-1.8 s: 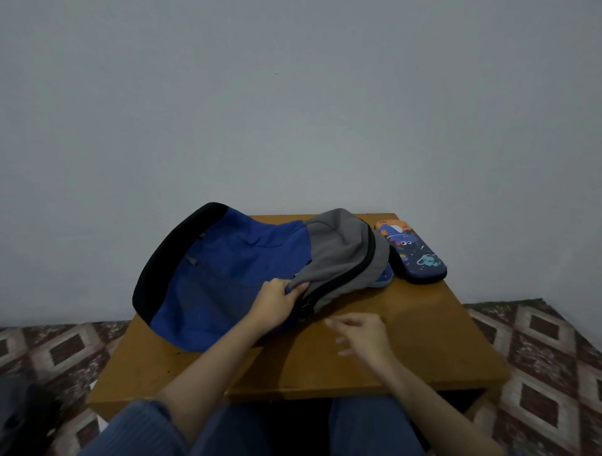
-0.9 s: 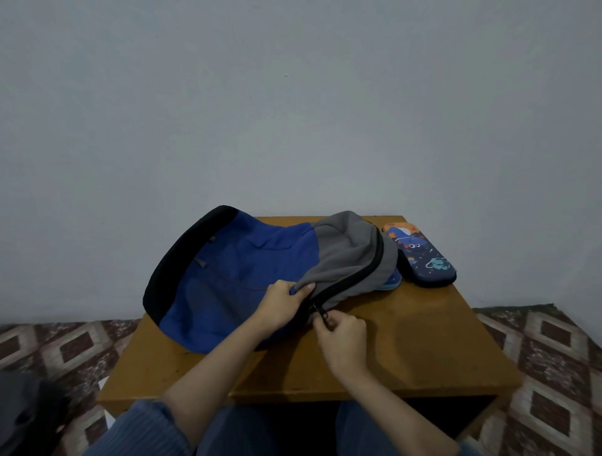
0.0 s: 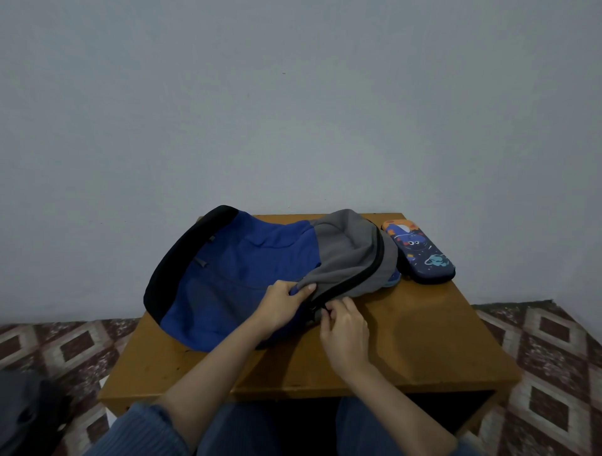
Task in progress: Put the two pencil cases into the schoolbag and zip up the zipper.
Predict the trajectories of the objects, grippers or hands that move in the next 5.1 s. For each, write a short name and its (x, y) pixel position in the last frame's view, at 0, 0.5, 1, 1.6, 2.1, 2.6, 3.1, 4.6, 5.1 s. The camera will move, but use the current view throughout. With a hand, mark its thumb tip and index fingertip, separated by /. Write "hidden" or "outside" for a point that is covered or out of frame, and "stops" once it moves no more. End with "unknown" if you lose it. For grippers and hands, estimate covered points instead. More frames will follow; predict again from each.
blue and gray backpack: (266, 273) (263, 273) (225, 259) (196, 273) (181, 283) (182, 284) (235, 273) (256, 286) (260, 286)
left hand: (314, 283)/(309, 301) (324, 300)/(309, 299) (238, 321)/(232, 276) (231, 329)/(225, 324) (255, 291)/(255, 293) (243, 283)/(238, 297) (349, 247)/(336, 253) (216, 233)/(206, 217) (345, 327)/(319, 277)
right hand: (323, 310)/(323, 308) (353, 285)/(354, 293) (310, 287)/(315, 293) (305, 248)/(311, 257) (269, 272)/(274, 278) (273, 238)/(278, 243) (359, 267)/(356, 288) (372, 268)/(376, 282) (370, 271)/(371, 282)

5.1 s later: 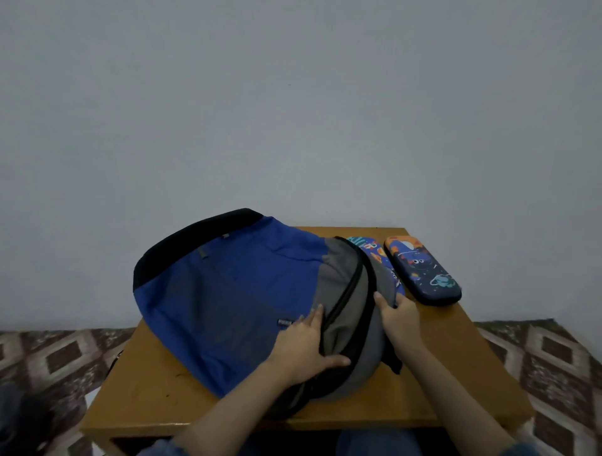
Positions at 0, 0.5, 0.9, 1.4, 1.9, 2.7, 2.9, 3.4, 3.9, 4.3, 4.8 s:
blue and gray backpack: (259, 306) (246, 308) (247, 298) (241, 310) (243, 307) (233, 308) (240, 309) (235, 304) (220, 300) (231, 293) (225, 295)
dark navy space pencil case: (422, 270) (422, 270) (422, 270) (422, 270) (422, 270) (421, 263) (412, 239) (335, 272) (299, 302) (253, 309) (248, 318)
left hand: (348, 354)/(322, 297) (322, 305)/(324, 308) (235, 253)/(231, 254) (230, 298)/(234, 258) (256, 310)/(248, 283) (252, 310)/(241, 282) (259, 307)/(241, 288) (270, 337)/(237, 301) (227, 284)/(227, 264) (234, 277)/(230, 251) (228, 293)/(222, 266)
right hand: (375, 293)/(376, 305) (362, 279)/(361, 285) (353, 264)/(363, 246) (350, 268)/(362, 251) (395, 276)/(404, 262) (409, 279)/(435, 258) (401, 262)/(427, 240) (353, 311)/(346, 261) (320, 339)/(305, 287) (253, 339)/(258, 294) (265, 313)/(269, 294)

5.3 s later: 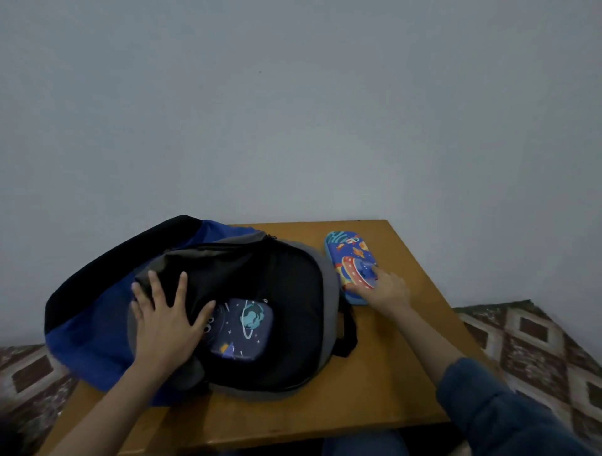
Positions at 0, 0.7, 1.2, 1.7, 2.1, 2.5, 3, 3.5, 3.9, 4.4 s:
blue and gray backpack: (196, 303) (199, 303) (210, 297) (202, 295) (208, 290) (210, 289) (208, 290) (214, 296) (210, 298) (214, 294)
bright blue rocket pencil case: (354, 265) (361, 259) (340, 230) (296, 274) (303, 270) (271, 255) (262, 261) (277, 262) (277, 262) hidden
left hand: (214, 296)/(180, 269) (217, 303)/(194, 268) (216, 288)/(217, 267) (207, 280)/(203, 260) (204, 263)/(197, 239) (210, 258)/(203, 232) (212, 268)/(203, 246) (180, 285)/(171, 278) (277, 280)/(269, 257) (351, 356)/(344, 324)
right hand: (347, 283)/(371, 270) (349, 282)/(374, 253) (356, 258)/(370, 219) (319, 309)/(314, 260) (325, 302)/(320, 256) (278, 284)/(280, 241) (265, 270)/(270, 248) (323, 267)/(330, 251) (343, 289)/(340, 288) (333, 278)/(334, 294)

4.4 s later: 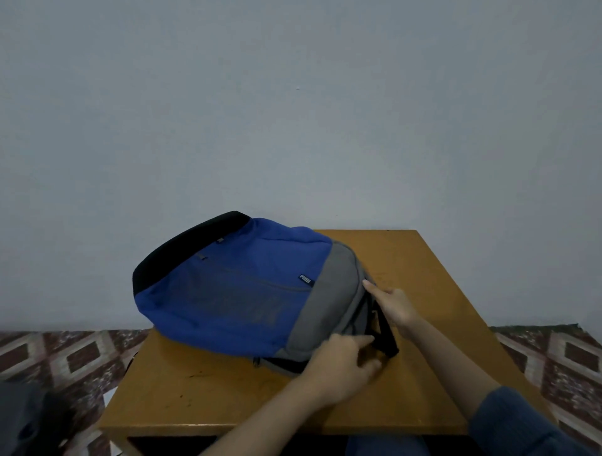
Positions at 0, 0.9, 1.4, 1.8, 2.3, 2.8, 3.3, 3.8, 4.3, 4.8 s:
blue and gray backpack: (252, 290) (255, 291) (258, 291) (233, 274) (204, 292) (209, 318) (199, 316) (228, 295) (272, 310) (271, 308)
left hand: (380, 356)/(373, 326) (240, 306)/(239, 322) (268, 342)/(266, 328) (203, 286)/(210, 280) (276, 289)/(271, 289) (296, 319)/(272, 319) (254, 308)/(252, 320) (331, 234)/(324, 250) (330, 259)/(326, 251) (294, 272)/(288, 252)
right hand: (363, 283)/(363, 298) (259, 350)/(271, 342) (275, 344)/(270, 354) (364, 287)/(361, 310) (293, 260)/(297, 283) (293, 275)/(301, 295) (303, 253)/(312, 272) (355, 265)/(353, 289) (382, 282)/(401, 266) (309, 352)/(290, 320)

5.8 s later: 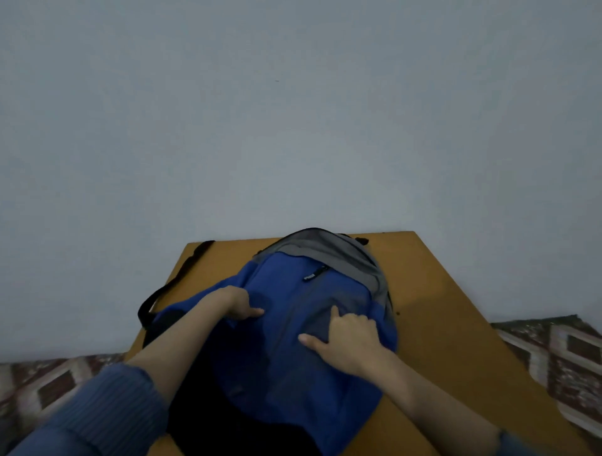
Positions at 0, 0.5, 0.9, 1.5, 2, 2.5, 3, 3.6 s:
blue and gray backpack: (280, 343) (291, 335) (294, 328) (281, 277) (282, 271) (278, 277) (262, 138) (265, 177)
left hand: (262, 307)/(238, 321) (223, 285)/(207, 305) (228, 305)/(217, 316) (187, 244)/(190, 247) (182, 242)/(196, 246) (243, 299)/(222, 278) (224, 170)/(211, 151) (231, 201)/(215, 194)
right hand: (301, 334)/(333, 301) (337, 282)/(344, 276) (336, 278)/(344, 289) (347, 209)/(346, 208) (355, 213)/(348, 212) (315, 270)/(319, 257) (296, 156)/(298, 148) (299, 197)/(300, 192)

